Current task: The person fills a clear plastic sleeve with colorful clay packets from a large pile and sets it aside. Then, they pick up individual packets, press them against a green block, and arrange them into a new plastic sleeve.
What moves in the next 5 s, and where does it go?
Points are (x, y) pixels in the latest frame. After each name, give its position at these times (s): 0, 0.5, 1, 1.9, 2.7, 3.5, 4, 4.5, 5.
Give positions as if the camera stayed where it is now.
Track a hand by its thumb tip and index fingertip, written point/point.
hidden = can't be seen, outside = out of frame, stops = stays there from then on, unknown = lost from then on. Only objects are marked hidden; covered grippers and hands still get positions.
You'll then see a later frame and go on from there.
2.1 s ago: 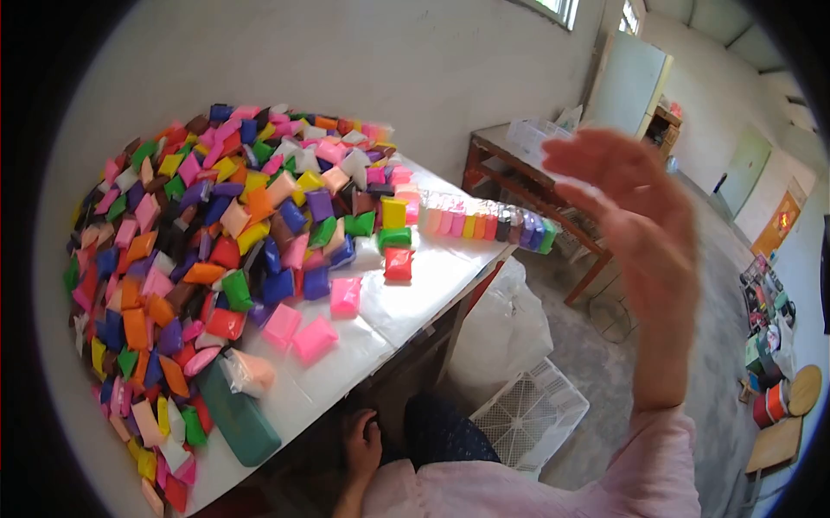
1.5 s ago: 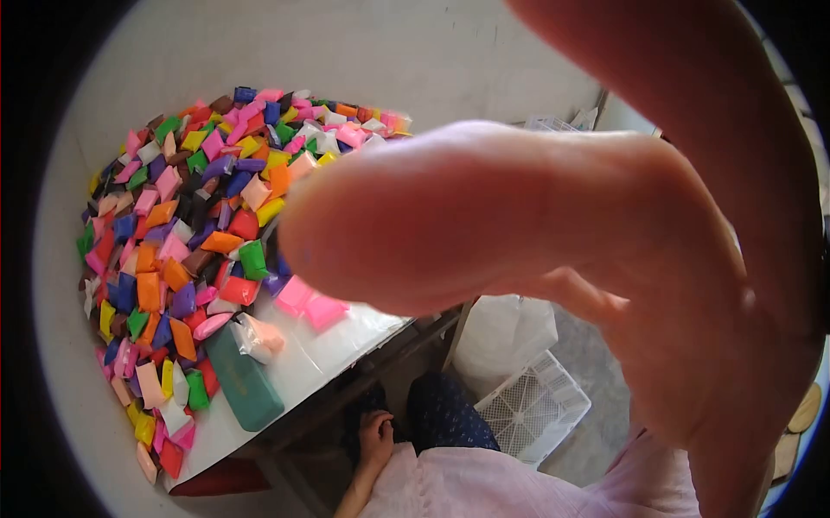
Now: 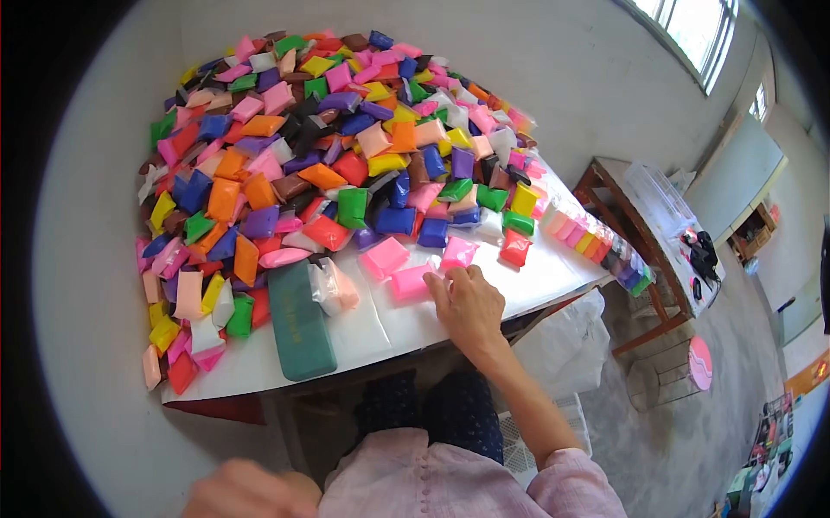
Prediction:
pink clay packet: (411, 282) (421, 293) (429, 305) (443, 293) (450, 288) (450, 288) (450, 288) (447, 286) (460, 276)
pink clay packet: (384, 258) (384, 258) (384, 258) (384, 258) (377, 264) (381, 280) (394, 280) (394, 280) (387, 278)
left hand: outside (402, 356)/(409, 320) (412, 318)/(406, 310) (379, 321)/(376, 305) (350, 305)/(347, 283) (348, 303)/(352, 278) (334, 305)/(338, 259) (423, 364)/(434, 337) (427, 319)/(413, 289)
right hand: (430, 278)/(450, 278) (447, 278)/(452, 282) (449, 283)/(452, 283) (438, 314)/(447, 280) (389, 273)/(390, 253) (390, 299)/(389, 275) (464, 323)/(470, 299) (453, 310)/(453, 288) (469, 299)/(472, 276)

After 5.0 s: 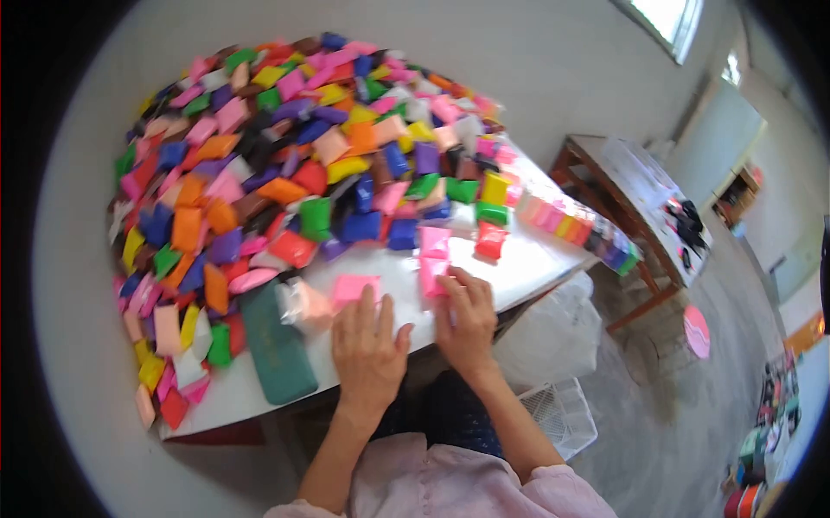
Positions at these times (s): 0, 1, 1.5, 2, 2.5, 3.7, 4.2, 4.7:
pink clay packet: (355, 290) (375, 279) (374, 284) (364, 281) (378, 313) (391, 323) (394, 336) (349, 289)
left hand: (404, 327)/(385, 298) (412, 333)/(400, 300) (401, 354)/(388, 325) (384, 364)/(382, 349) (389, 348)/(374, 336) (389, 351)/(384, 354) (391, 370)/(387, 363) (336, 402)/(330, 386)
right hand: (445, 300)/(444, 277) (449, 298)/(452, 275) (450, 300)/(453, 274) (374, 302)/(375, 266) (406, 339)/(410, 310) (415, 342)/(423, 342) (422, 353)/(420, 327) (346, 317)/(343, 270)

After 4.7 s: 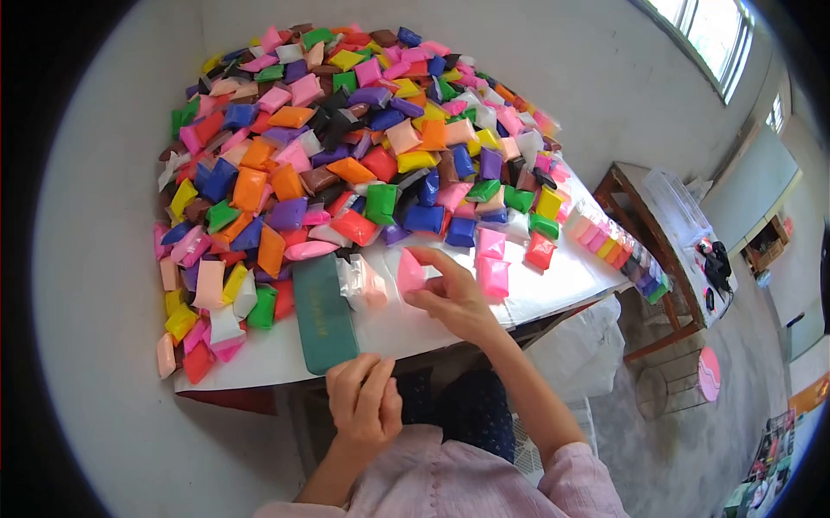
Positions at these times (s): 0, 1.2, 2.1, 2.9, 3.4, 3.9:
pink clay packet: (411, 273) (378, 274) (384, 278) stops
left hand: (386, 377)/(386, 360) (302, 349)/(309, 338) (426, 356)/(436, 338) (439, 322)/(439, 307) stops
right hand: (405, 299)/(407, 255) (387, 298)/(389, 259) (497, 285)/(508, 258) (432, 253)/(438, 235) (435, 274)/(441, 271) (436, 275)/(444, 274)

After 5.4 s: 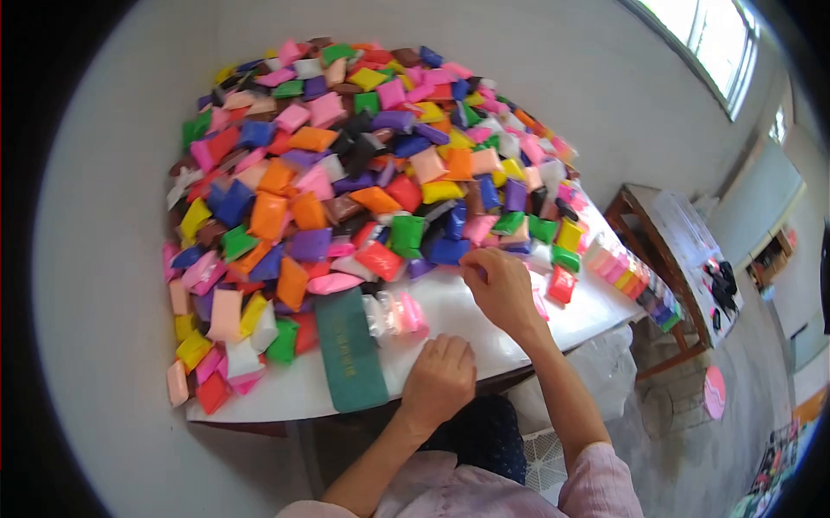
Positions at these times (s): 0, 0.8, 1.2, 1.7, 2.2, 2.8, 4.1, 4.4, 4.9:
magenta clay packet: (341, 247) (337, 249) (345, 232) (483, 336) (488, 349) (490, 348) (496, 362) (498, 355) (486, 338)
left hand: (464, 366)/(464, 355) (466, 368)/(468, 347) (466, 369)/(463, 356) (491, 382)/(479, 362) (477, 373)/(473, 363) (481, 373)/(479, 371) (471, 388)/(474, 379) (472, 376)/(475, 365) (462, 365)/(459, 353)
right hand: (466, 270)/(465, 264) (339, 261)/(339, 241) (357, 236)/(361, 222) (493, 346)/(501, 338) (500, 371)/(508, 358) (506, 367)/(513, 365) (502, 336)/(501, 331) (510, 331)/(531, 316) (471, 349)/(496, 295)

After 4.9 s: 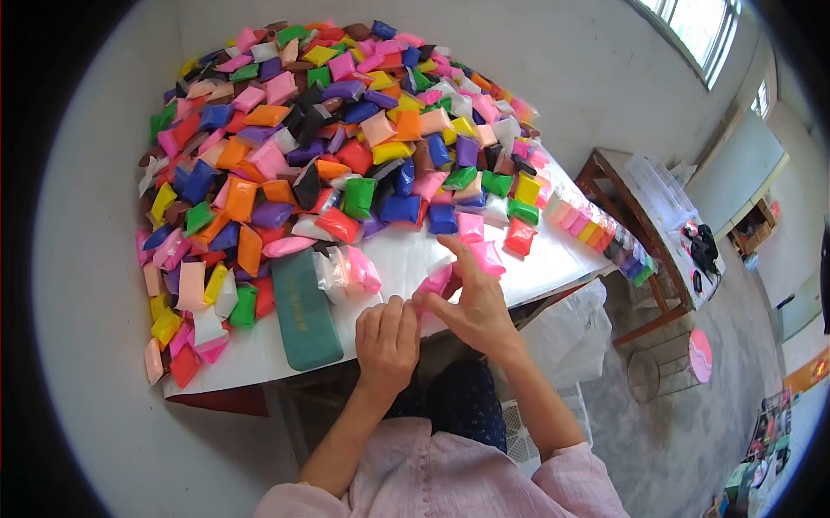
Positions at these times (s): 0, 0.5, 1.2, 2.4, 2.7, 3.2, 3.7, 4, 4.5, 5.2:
magenta clay packet: (433, 286) (393, 255) (379, 255) (380, 264) stops
left hand: (413, 316)/(407, 303) (405, 323)/(399, 311) (404, 325)/(401, 311) (398, 323)/(388, 305) stops
right hand: (419, 298)/(443, 243) (391, 272)/(388, 228) (389, 284)/(383, 238) (396, 290)/(393, 251) stops

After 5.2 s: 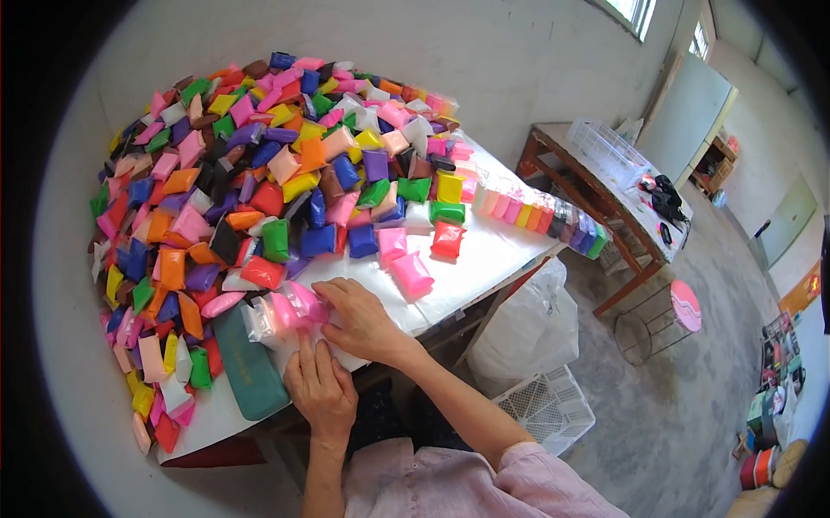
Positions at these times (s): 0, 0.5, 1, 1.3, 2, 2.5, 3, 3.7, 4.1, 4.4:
right hand: (327, 325)/(318, 287) (326, 326)/(317, 287) (327, 326)/(316, 285) (328, 324)/(316, 286) (325, 325)/(315, 289) (321, 320)/(313, 288) (322, 322)/(317, 288) (319, 324)/(315, 288) (319, 324)/(314, 288) (337, 332)/(333, 295)

